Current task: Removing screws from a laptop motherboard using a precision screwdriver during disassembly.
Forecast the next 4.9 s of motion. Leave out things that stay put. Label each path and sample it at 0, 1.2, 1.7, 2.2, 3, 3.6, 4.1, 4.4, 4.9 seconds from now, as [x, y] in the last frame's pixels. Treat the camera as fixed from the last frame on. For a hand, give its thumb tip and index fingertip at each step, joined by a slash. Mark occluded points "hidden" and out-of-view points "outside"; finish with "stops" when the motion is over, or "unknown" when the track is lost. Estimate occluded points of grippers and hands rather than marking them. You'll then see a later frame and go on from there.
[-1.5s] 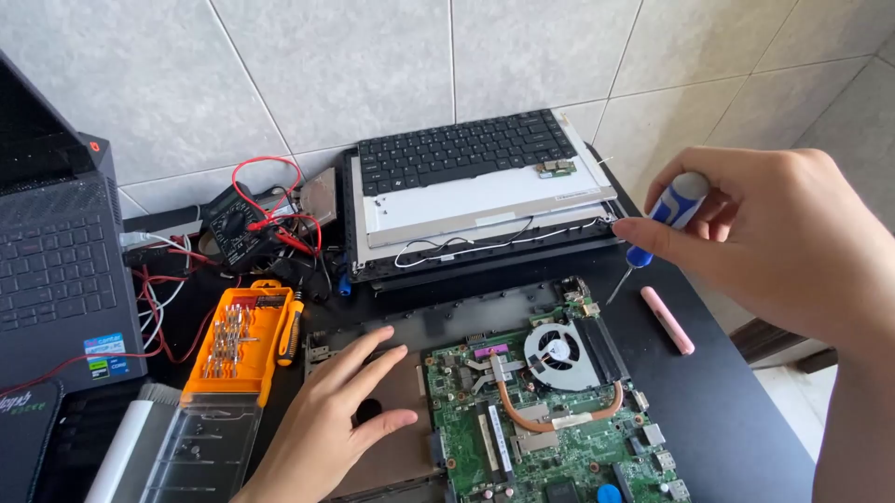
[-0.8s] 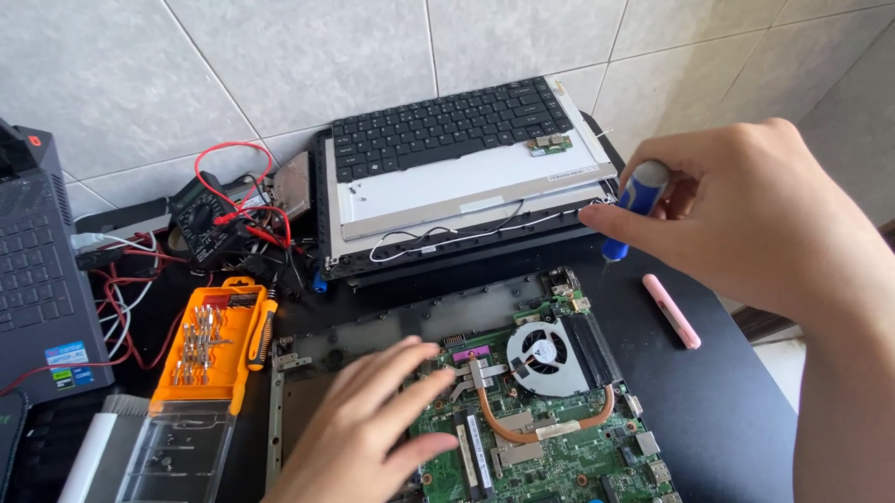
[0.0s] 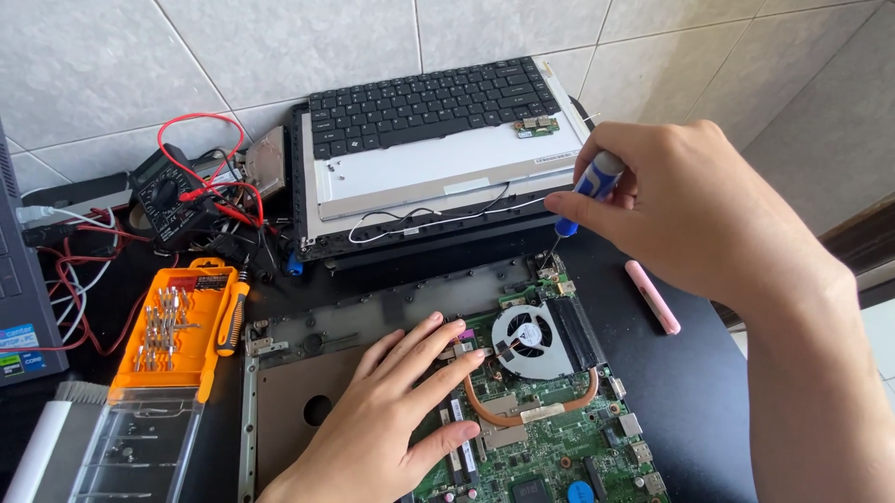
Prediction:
blue and white screwdriver: [580, 204] [577, 209] [569, 216] [572, 214] [570, 217] [577, 222] [575, 220] [577, 221] [570, 221]
right hand: [557, 199]/[599, 205] [560, 190]/[605, 204] [545, 207]/[561, 237] [546, 210]/[548, 183] [563, 202]/[533, 183] [572, 209]/[533, 155] [577, 205]/[547, 158] [558, 208]/[550, 167] [554, 216]/[516, 184]

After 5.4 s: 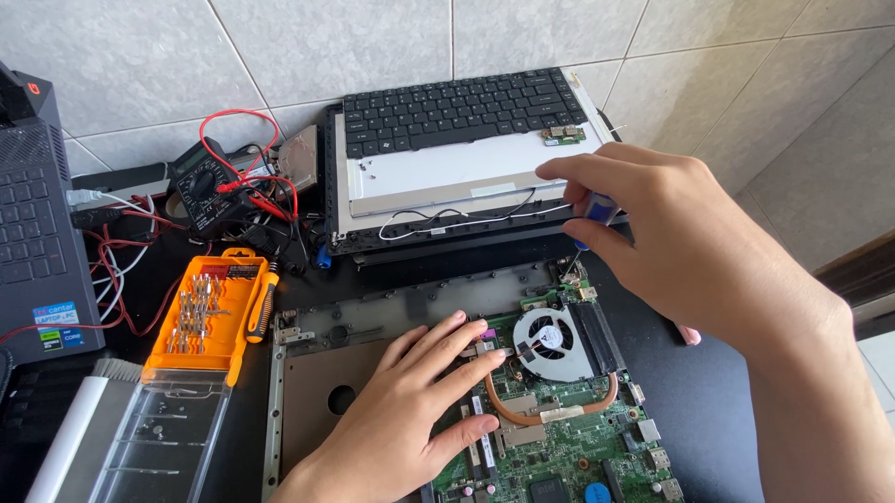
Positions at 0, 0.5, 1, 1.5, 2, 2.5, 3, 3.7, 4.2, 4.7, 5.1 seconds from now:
blue and white screwdriver: [592, 225] [599, 225] [599, 226] [606, 225] stops
right hand: [576, 225]/[536, 182] [594, 219]/[543, 176] [595, 207]/[556, 168] [577, 216]/[565, 173] [575, 210]/[561, 176] [591, 190]/[567, 185] [605, 206]/[562, 169] [584, 204]/[563, 153] [608, 204]/[563, 172] [615, 222]/[573, 164] [615, 220]/[575, 209]

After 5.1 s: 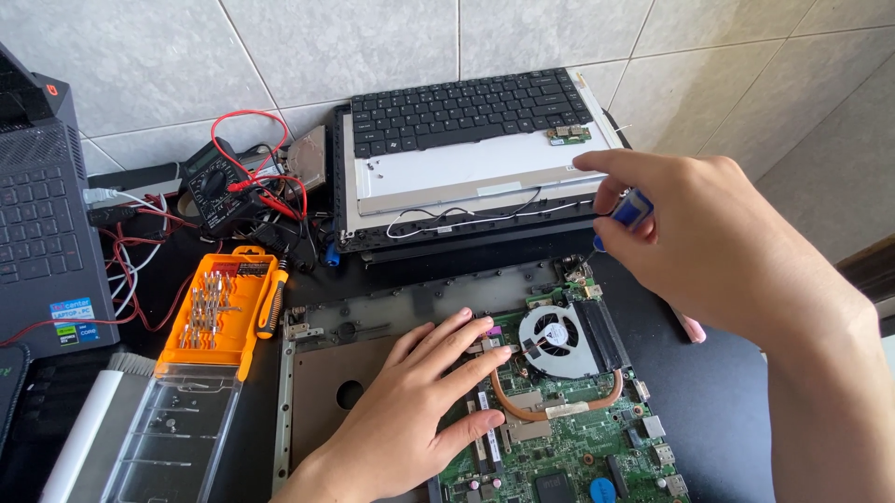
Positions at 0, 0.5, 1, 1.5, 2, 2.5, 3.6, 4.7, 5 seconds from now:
right hand: [620, 218]/[580, 207] [618, 217]/[582, 155] [616, 214]/[572, 191] [613, 214]/[592, 188] [609, 209]/[587, 177] [593, 203]/[591, 183] [586, 208]/[595, 159] [605, 211]/[567, 173] [593, 206]/[584, 165]

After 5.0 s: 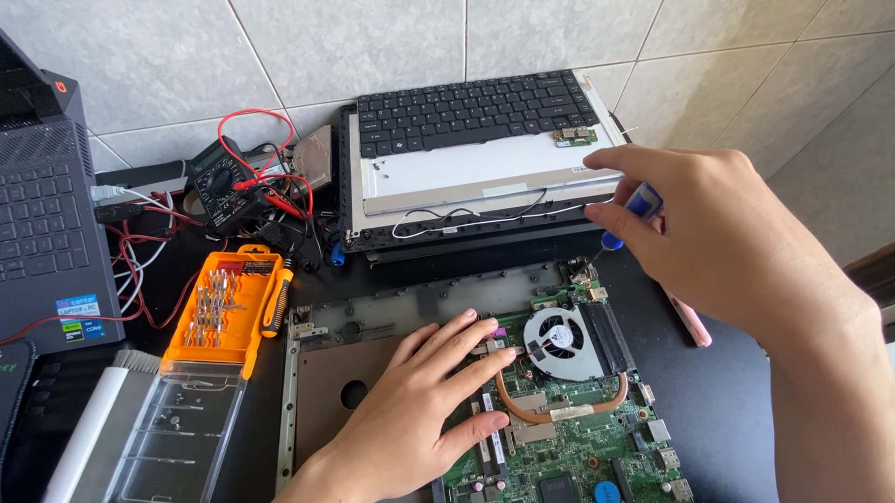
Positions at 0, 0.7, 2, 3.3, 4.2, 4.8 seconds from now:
blue and white screwdriver: [625, 224] [603, 234] [640, 219] [633, 226] stops
left hand: [504, 415]/[516, 353] [495, 397]/[500, 335] [412, 327]/[420, 317] [470, 367]/[472, 358] [479, 383]/[489, 366] [479, 383]/[488, 367]
right hand: [600, 208]/[591, 166] [595, 221]/[560, 186] [622, 208]/[616, 163] [608, 185]/[633, 179] [599, 196]/[592, 175] [611, 210]/[596, 176]

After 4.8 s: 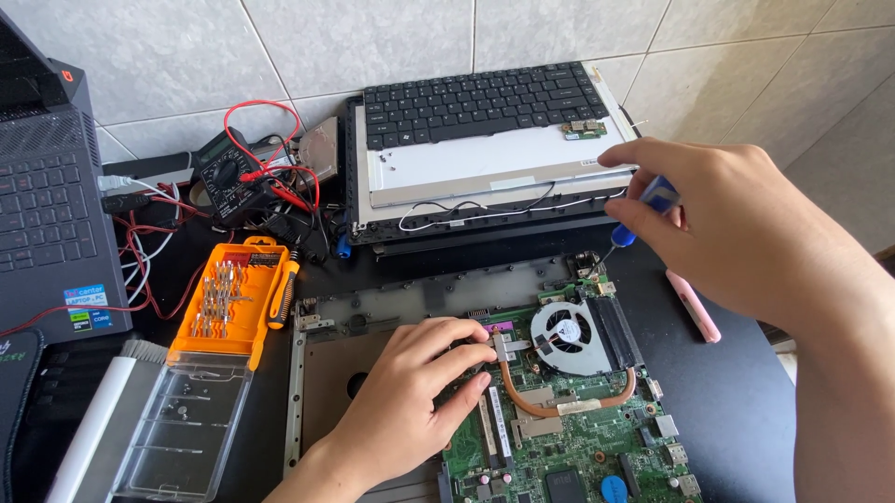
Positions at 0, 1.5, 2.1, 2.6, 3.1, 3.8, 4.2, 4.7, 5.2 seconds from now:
right hand: [621, 203]/[606, 169] [636, 209]/[605, 166] [614, 202]/[619, 163] [621, 199]/[617, 163] [635, 202]/[617, 169] [614, 204]/[620, 159] [621, 202]/[619, 162] [640, 196]/[610, 163] [636, 208]/[600, 187]

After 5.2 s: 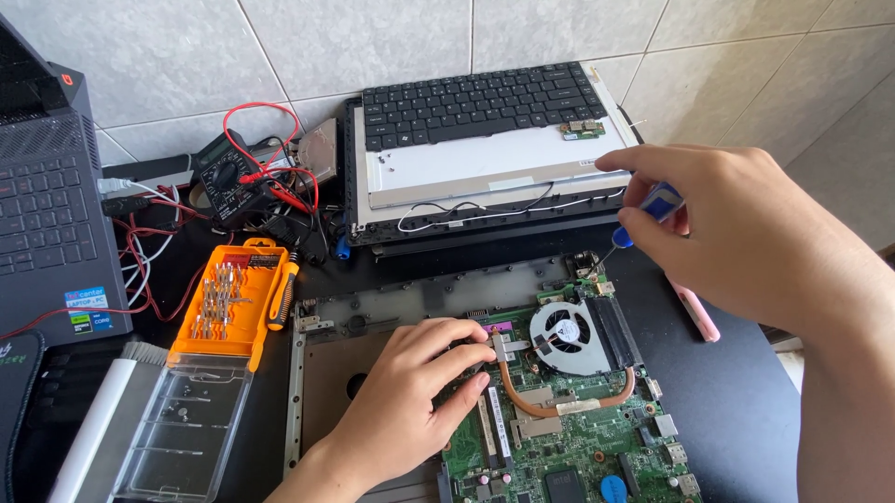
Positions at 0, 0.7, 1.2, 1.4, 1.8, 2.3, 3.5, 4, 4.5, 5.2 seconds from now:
right hand: [635, 208]/[599, 188] [636, 194]/[612, 173] [636, 214]/[599, 182] [625, 194]/[607, 172] [619, 199]/[607, 164] [640, 213]/[609, 159] [647, 206]/[617, 178] [639, 208]/[614, 169] [644, 215]/[614, 174] [643, 224]/[611, 182]

